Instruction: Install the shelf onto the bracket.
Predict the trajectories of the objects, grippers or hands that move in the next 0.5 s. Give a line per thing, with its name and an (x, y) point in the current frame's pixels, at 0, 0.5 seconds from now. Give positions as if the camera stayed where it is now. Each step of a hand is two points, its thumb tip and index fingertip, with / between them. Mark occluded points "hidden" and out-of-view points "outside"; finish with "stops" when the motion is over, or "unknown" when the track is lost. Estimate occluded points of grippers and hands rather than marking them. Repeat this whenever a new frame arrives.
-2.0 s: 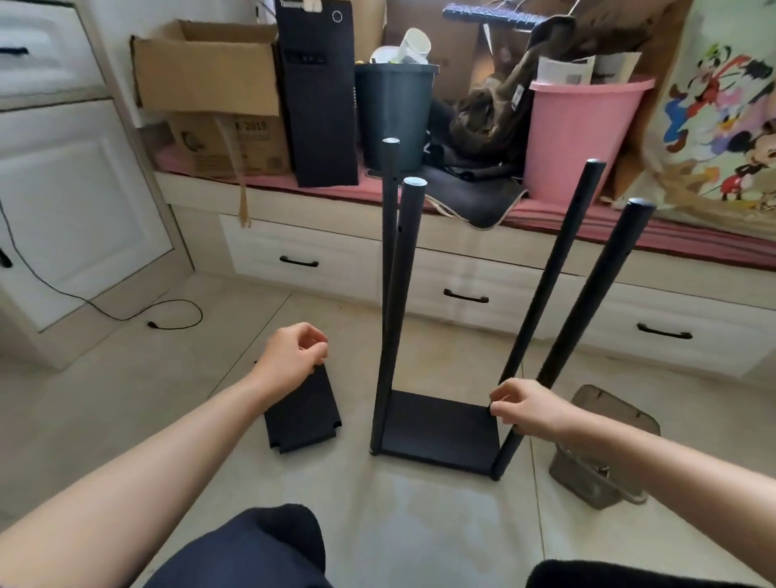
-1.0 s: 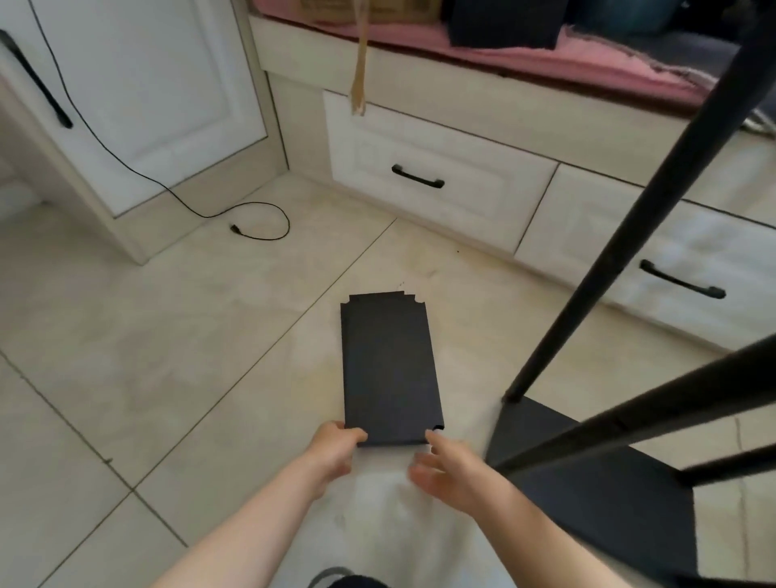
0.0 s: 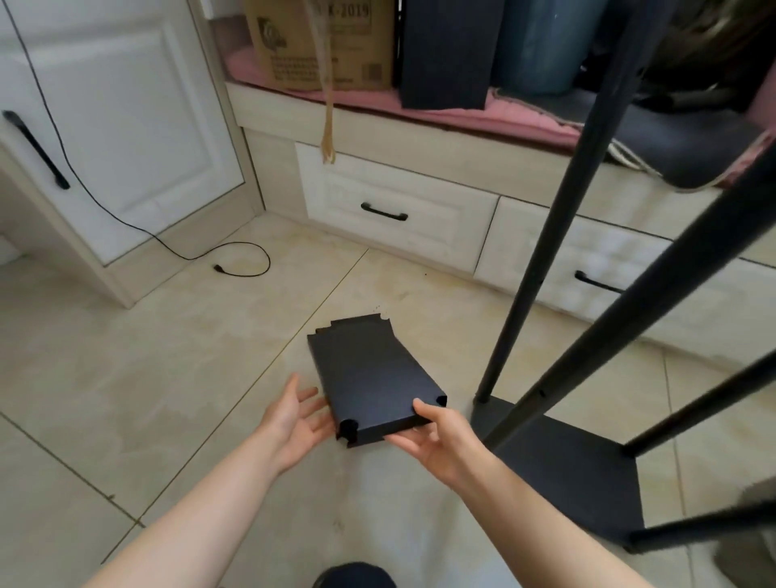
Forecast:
black notched shelf panel: (373, 377) (367, 328)
left hand: (300, 376)/(319, 391) (205, 263)/(255, 290)
right hand: (408, 408)/(405, 404) (499, 388)/(473, 381)

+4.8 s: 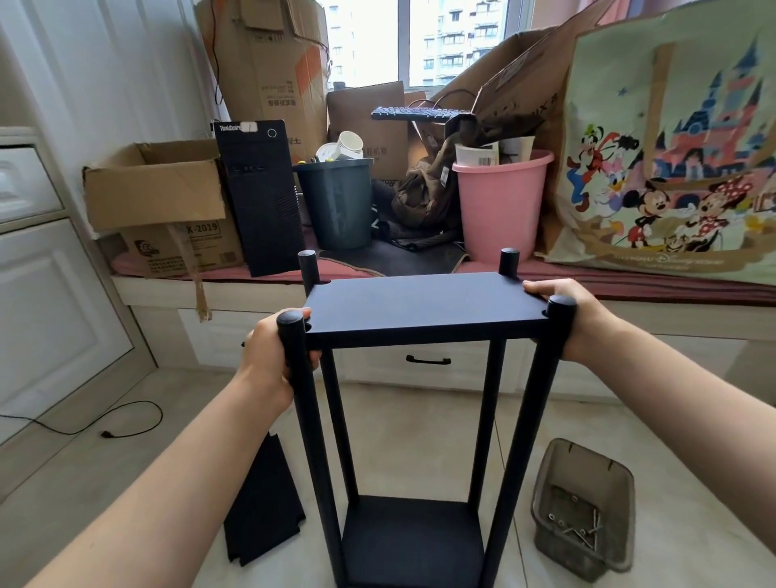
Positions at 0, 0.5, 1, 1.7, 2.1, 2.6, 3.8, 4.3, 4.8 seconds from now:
black notched shelf panel: (422, 307) (422, 315) (421, 337) (421, 342) (420, 348) (418, 364) (419, 368) (415, 382) (416, 402)
left hand: (309, 315)/(312, 323) (304, 319)/(311, 324) (309, 343)/(314, 349) (320, 309)/(328, 321) (330, 325)/(345, 321) (326, 351)/(338, 334) (311, 443)/(316, 357) (307, 439)/(318, 369) (312, 467)/(324, 399)
right hand: (520, 287)/(508, 297) (537, 316)/(532, 313) (533, 334)/(529, 333) (538, 347)/(541, 345) (535, 341)/(540, 346) (530, 364)/(532, 365) (533, 366)/(535, 367) (526, 379)/(529, 383) (522, 401)/(522, 404)

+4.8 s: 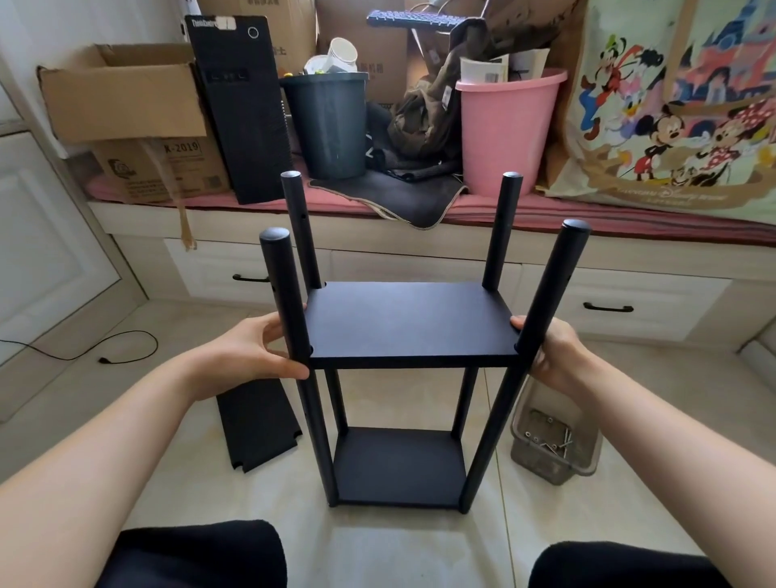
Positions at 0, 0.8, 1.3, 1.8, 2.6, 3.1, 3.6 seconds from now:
black notched shelf panel: (410, 321) (407, 350) (407, 358) (406, 357) (406, 359) stops
left hand: (308, 378)/(319, 316) (305, 411)/(315, 335) (324, 347)/(309, 335) (333, 342)/(321, 318) stops
right hand: (513, 324)/(515, 325) (503, 353)/(506, 354) (499, 358)/(499, 359) (499, 360)/(499, 360) (499, 367)/(496, 367) (495, 369)/(487, 368) (493, 373)/(490, 375)

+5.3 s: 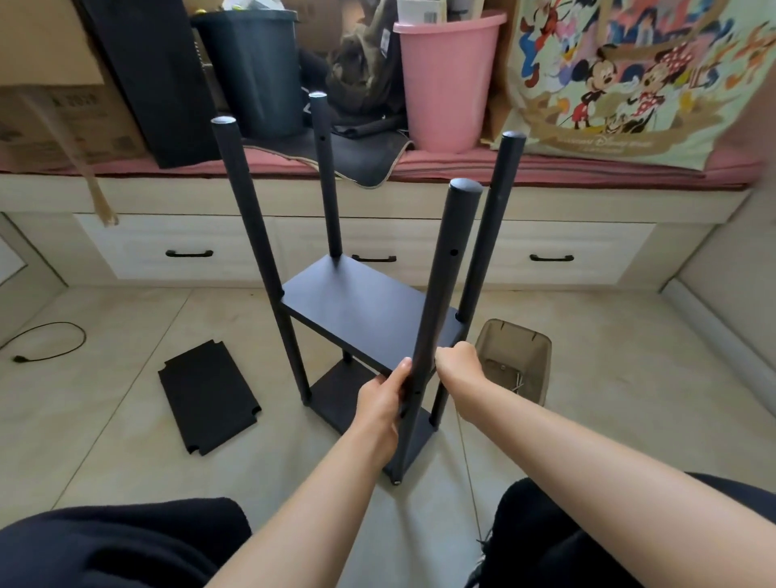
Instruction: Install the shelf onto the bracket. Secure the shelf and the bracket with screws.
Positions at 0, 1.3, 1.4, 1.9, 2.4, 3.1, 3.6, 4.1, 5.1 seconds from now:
black notched shelf panel: (367, 310) (374, 304) (374, 305) (374, 306) (372, 306) (372, 306) (380, 301) (383, 300) (368, 297)
black four-post rack frame: (358, 406) (392, 398) (394, 397) (394, 403) (377, 408) (377, 408) (398, 401) (397, 389) (363, 394)
translucent plastic hardware bin: (513, 364) (511, 362) (511, 361) (506, 379) (484, 438) (472, 460) stops
silver screw: hidden hidden hidden hidden hidden hidden hidden (450, 468) (460, 411)
left hand: (413, 357)/(418, 372) (416, 353)/(426, 358) (415, 354)/(425, 359) (417, 351)/(429, 356) (419, 353)/(429, 357) (416, 353)/(428, 359) (424, 348)/(436, 353) (427, 346)/(440, 349) (427, 343)/(435, 347)
right hand: (439, 357)/(444, 358) (492, 393)/(496, 383) (487, 400)/(496, 383) (509, 410)/(503, 405) (488, 484)/(476, 475) (478, 481)/(481, 490) (453, 466)/(451, 464) (471, 479)/(455, 471) (462, 416)/(459, 408)

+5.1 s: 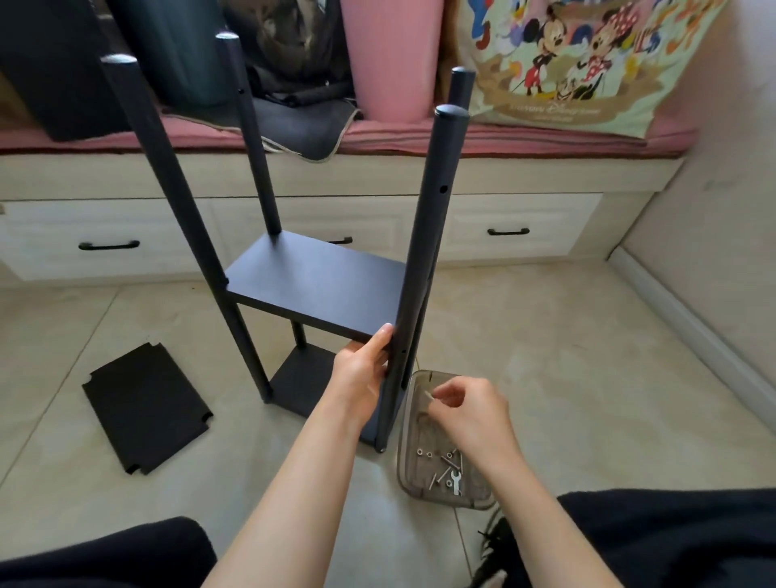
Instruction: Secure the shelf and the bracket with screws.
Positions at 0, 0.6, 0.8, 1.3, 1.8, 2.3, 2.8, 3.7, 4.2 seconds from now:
black four-post rack frame: (325, 388) (316, 380) stops
silver screw: (430, 396) (409, 363) (410, 365) (405, 361) stops
right hand: (433, 402)/(429, 394) (414, 380)/(413, 364) (417, 382)/(415, 367) (411, 374)/(409, 360) (409, 368)/(408, 355) (407, 367)/(404, 355) (405, 367)/(401, 358) (403, 362)/(405, 359) (409, 361)/(409, 361)

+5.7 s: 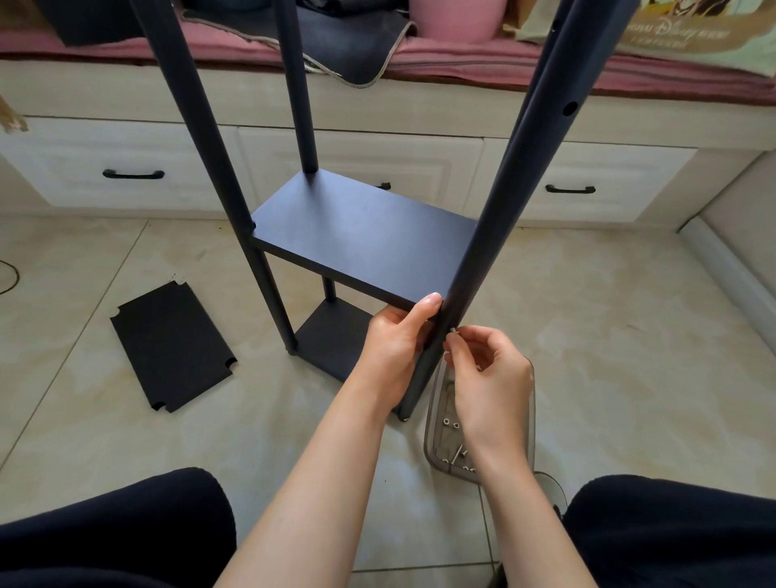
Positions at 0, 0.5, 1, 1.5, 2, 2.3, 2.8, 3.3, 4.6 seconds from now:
black four-post rack frame: (346, 342) (342, 344) (343, 346) (349, 355) (394, 364) (399, 363) (396, 359) (396, 358) (349, 340)
left hand: (444, 296)/(453, 308) (443, 296)/(448, 312) (434, 301)/(445, 306) (401, 302)/(362, 298) (449, 336)/(448, 286) (450, 337)/(451, 287) (449, 333)/(448, 287) (455, 331)/(450, 285) (458, 324)/(446, 295)
right hand: (454, 334)/(454, 331) (450, 333)/(453, 331) (440, 346)/(468, 267) (440, 345)/(433, 284) (452, 327)/(437, 281) (461, 256)/(434, 271) (441, 266)/(429, 262) (441, 266)/(427, 265) (446, 270)/(438, 282)

